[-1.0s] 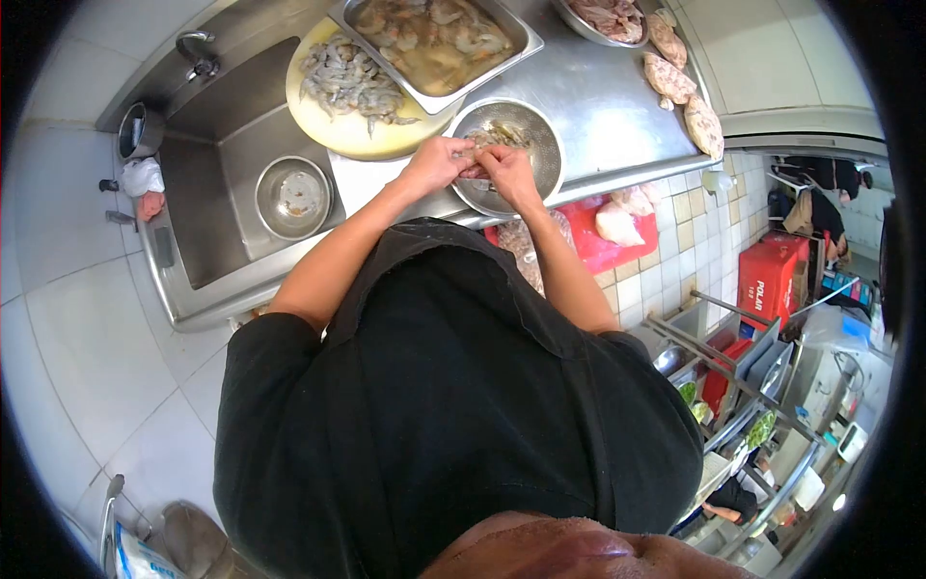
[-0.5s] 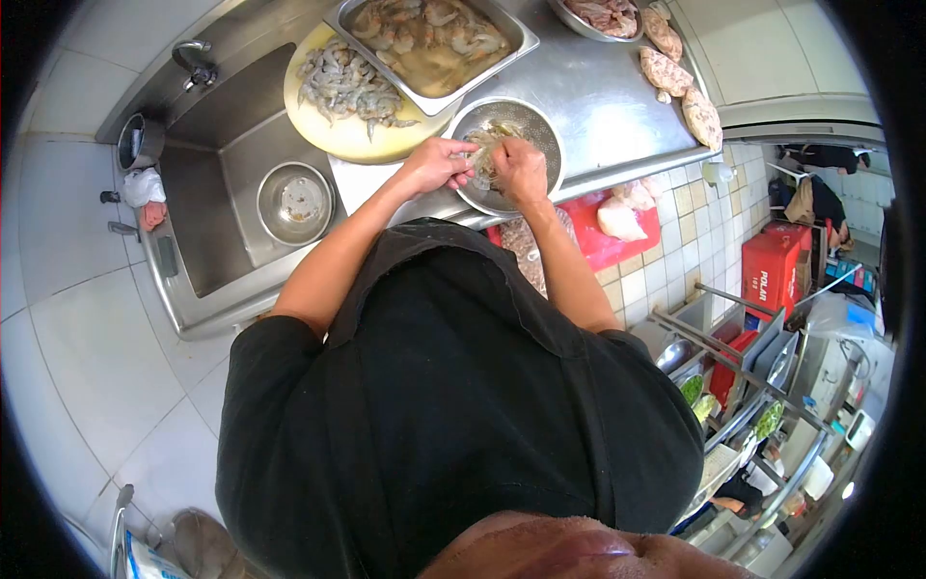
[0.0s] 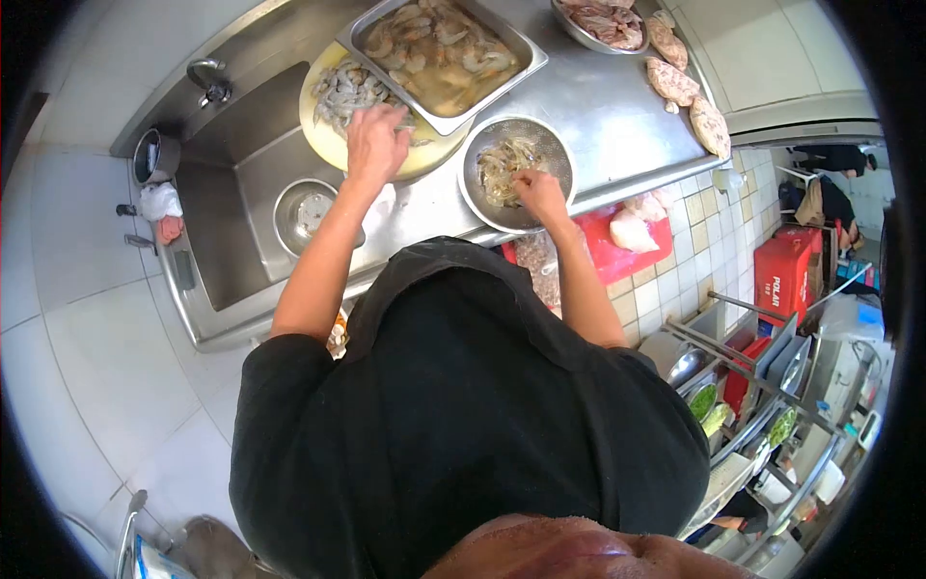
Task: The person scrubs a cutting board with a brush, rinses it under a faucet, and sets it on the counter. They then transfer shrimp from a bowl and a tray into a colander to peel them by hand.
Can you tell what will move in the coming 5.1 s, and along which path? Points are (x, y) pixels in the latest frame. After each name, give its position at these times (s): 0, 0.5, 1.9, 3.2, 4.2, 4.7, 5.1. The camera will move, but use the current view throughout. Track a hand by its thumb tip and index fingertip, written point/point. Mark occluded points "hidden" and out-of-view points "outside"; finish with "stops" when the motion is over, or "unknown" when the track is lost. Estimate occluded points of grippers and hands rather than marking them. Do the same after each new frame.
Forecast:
raw shrimp: hidden (445, 38) (510, 140) (507, 146) hidden hidden hidden
raw shrimp: hidden hidden hidden hidden hidden (424, 66) (516, 115)
left hand: (404, 124)/(405, 109) (432, 49)/(442, 41) (502, 136)/(503, 134) (492, 151)/(496, 149) (426, 96)/(433, 90) (426, 73)/(420, 70) (513, 116)/(502, 102)
right hand: (521, 180)/(520, 179) (511, 192)/(510, 185) (527, 151)/(531, 140) (523, 154)/(521, 147) (439, 164)/(436, 157) (422, 154)/(416, 143) (509, 118)/(516, 95)

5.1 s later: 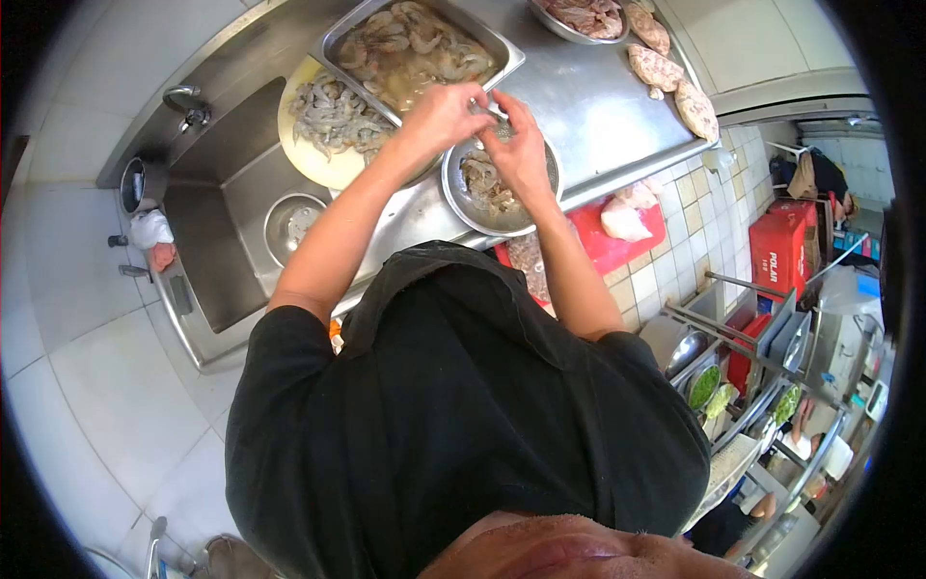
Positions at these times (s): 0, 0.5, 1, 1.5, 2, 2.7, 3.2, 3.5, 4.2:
raw shrimp: (495, 120) (491, 154) (485, 161) (489, 165) (492, 161) (482, 154) (480, 150) (488, 159) (491, 176)
left hand: (492, 122)/(480, 108) (481, 147)/(482, 148) (482, 160)/(483, 168) (482, 159)/(487, 161) (484, 155)/(490, 153) (480, 143)/(482, 135) (479, 147)/(475, 142) (498, 169)/(493, 146) (485, 181)/(493, 167)
right hand: (487, 124)/(494, 100) (507, 161)/(506, 150) (495, 165)/(494, 155) (497, 163)/(492, 159) (502, 160)/(496, 161) (494, 175)/(490, 183) (516, 162)/(514, 162) (501, 154)/(500, 147) (498, 174)/(498, 174)

